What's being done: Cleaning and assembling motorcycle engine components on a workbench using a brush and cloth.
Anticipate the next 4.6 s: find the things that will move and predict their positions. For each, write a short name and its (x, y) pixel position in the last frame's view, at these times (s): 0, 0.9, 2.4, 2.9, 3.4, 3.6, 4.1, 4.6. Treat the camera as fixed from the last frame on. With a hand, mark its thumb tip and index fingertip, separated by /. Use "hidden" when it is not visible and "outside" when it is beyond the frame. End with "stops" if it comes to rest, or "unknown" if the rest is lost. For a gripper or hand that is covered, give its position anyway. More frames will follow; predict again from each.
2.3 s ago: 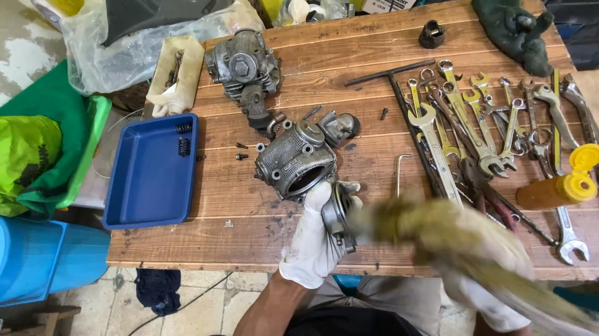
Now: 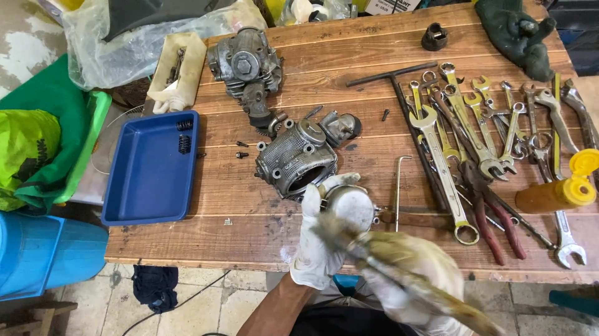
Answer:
wooden-handled paintbrush: (398, 275) (405, 226) (394, 207) (416, 249) (396, 256) (380, 258) (373, 268) (471, 238)
round metal cam cover: (349, 209) (348, 228) (356, 234) (331, 216) (328, 202) stops
left hand: (311, 185)/(354, 175) (359, 191)/(396, 185) (367, 261)/(376, 235) (341, 223)/(345, 167) (298, 172)/(328, 169) (302, 174)/(333, 172) (303, 173)/(325, 171) (301, 181)/(324, 165)
right hand: (430, 304)/(427, 274) (386, 227)/(372, 215) (374, 234)/(357, 204) (384, 229)/(378, 218) (362, 238)/(371, 237) (349, 250)/(353, 229) (354, 263)/(369, 234) (422, 213)/(433, 206)

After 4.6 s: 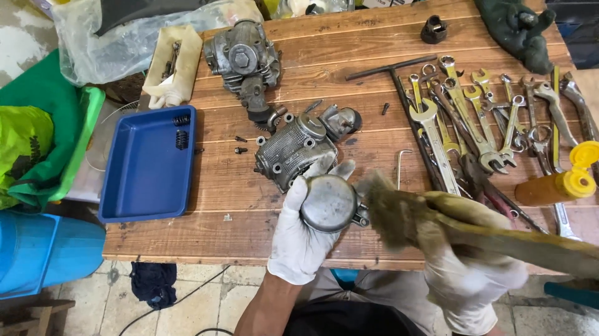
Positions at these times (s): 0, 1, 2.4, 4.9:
wooden-handled paintbrush: (473, 235) (469, 224) (433, 282) (411, 197)
round metal cam cover: (329, 203) (314, 208) (333, 212) (357, 227)
left hand: (300, 180)/(323, 164) (296, 192)/(306, 168) (286, 185)/(337, 181) (317, 201)/(367, 179)
right hand: (422, 210)/(434, 203) (424, 219)/(437, 198) (399, 279)/(404, 255) (394, 208)/(397, 188)

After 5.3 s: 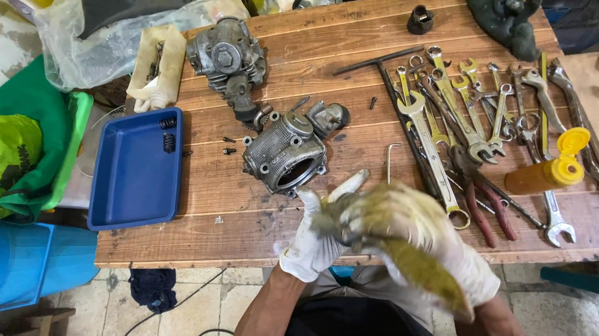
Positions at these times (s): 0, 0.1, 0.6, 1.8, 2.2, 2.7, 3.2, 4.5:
wooden-handled paintbrush: (393, 250) (397, 220) (451, 226) (387, 225) (416, 193) (422, 169) (457, 229) (437, 258)
round metal cam cover: (344, 219) (355, 232) (345, 207) (350, 221) (351, 220) (337, 210) (323, 204) (323, 202)
left hand: (303, 190)/(368, 197) (302, 198)/(361, 194) (311, 180)/(356, 177) (377, 245)/(380, 206) (362, 240)/(367, 200) (339, 231)/(348, 179) (304, 198)/(331, 180) (303, 188)/(329, 183)
right hand: (356, 244)/(354, 228) (356, 234)/(356, 219) (423, 223)/(406, 198) (407, 217)/(363, 213) (380, 202)/(381, 190) (387, 187)/(390, 171) (431, 238)/(419, 218) (398, 247)/(405, 234)

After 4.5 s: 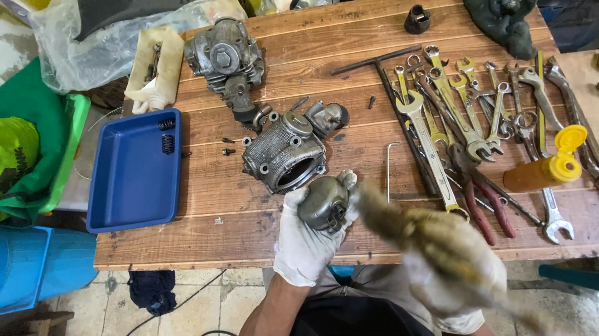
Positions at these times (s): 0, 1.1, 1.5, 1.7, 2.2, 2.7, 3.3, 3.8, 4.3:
wooden-handled paintbrush: (438, 257) (432, 267) (383, 280) (433, 262) (379, 191) (372, 223) (360, 189) (380, 180) (400, 227)
round metal cam cover: (324, 203) (327, 203) (332, 205) (335, 211) (347, 228) (351, 217) (349, 219) (348, 224) (336, 230)
left hand: (304, 189)/(329, 183) (310, 190)/(335, 178) (296, 190)/(339, 177) (298, 187)/(344, 173) (310, 206)/(342, 195) (374, 244)/(348, 187) (370, 226)/(324, 175) (374, 237)/(321, 177) (312, 212)/(343, 202)
right hand: (400, 247)/(406, 234) (396, 262)/(399, 241) (384, 248)/(356, 236) (376, 253)/(380, 233) (367, 202)/(372, 194) (361, 225)/(362, 232) (352, 197)/(368, 207) (358, 187)/(360, 189) (373, 234)/(371, 215)

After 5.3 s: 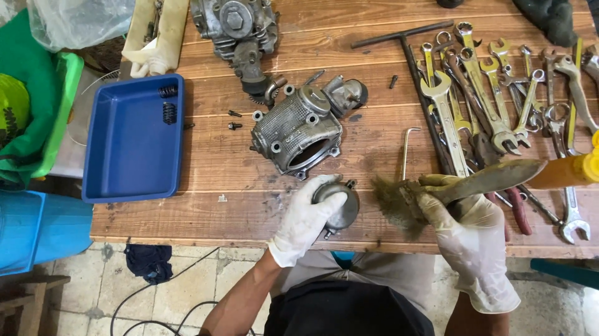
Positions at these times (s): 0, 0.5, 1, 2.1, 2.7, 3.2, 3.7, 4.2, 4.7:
wooden-handled paintbrush: (454, 189) (471, 191) (452, 186) (399, 127) (322, 93) (321, 95) (315, 93) (309, 80) (300, 126)
finned cylinder head with round opening: (299, 129) (299, 129) (299, 129) (295, 103) (289, 103) (290, 104) (292, 102) (292, 101) (294, 97)
left hand: (342, 197)/(339, 178) (362, 216)/(377, 198) (327, 227)/(320, 203) (276, 81)/(272, 55) (276, 79)/(272, 56) (278, 80)/(272, 57) (277, 76)/(271, 54) (273, 77)/(271, 55) (267, 73)/(272, 53)
right hand: (422, 195)/(422, 182) (432, 183)/(442, 168) (418, 179)/(428, 162) (356, 130)/(364, 112) (301, 111)/(309, 68) (306, 111)/(319, 104) (299, 91)/(302, 81) (281, 94)/(289, 93) (305, 138)/(288, 121)

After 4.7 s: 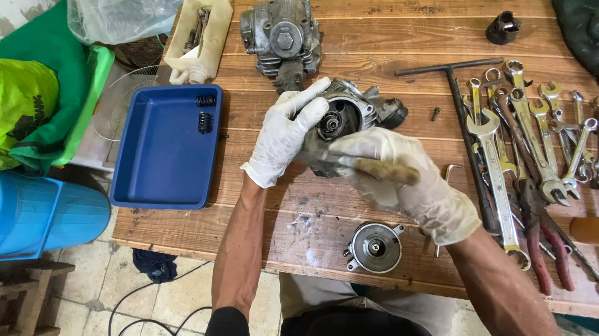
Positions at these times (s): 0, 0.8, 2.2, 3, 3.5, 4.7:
wooden-handled paintbrush: (356, 163) (380, 138) (400, 112) (353, 132) (399, 108) (342, 110)
finned cylinder head with round opening: (337, 123) (333, 125) (331, 126) (326, 129) (328, 127) (322, 127)
left hand: (324, 104)/(326, 82) (331, 142)/(326, 79) (319, 151)/(320, 80) (318, 152)/(318, 84) (319, 149)/(318, 82) (322, 152)/(315, 77)
right hand: (359, 176)/(343, 157) (394, 129)/(379, 125) (368, 132)/(371, 127) (359, 142)/(340, 136) (367, 120)/(372, 105) (345, 134)/(341, 122)

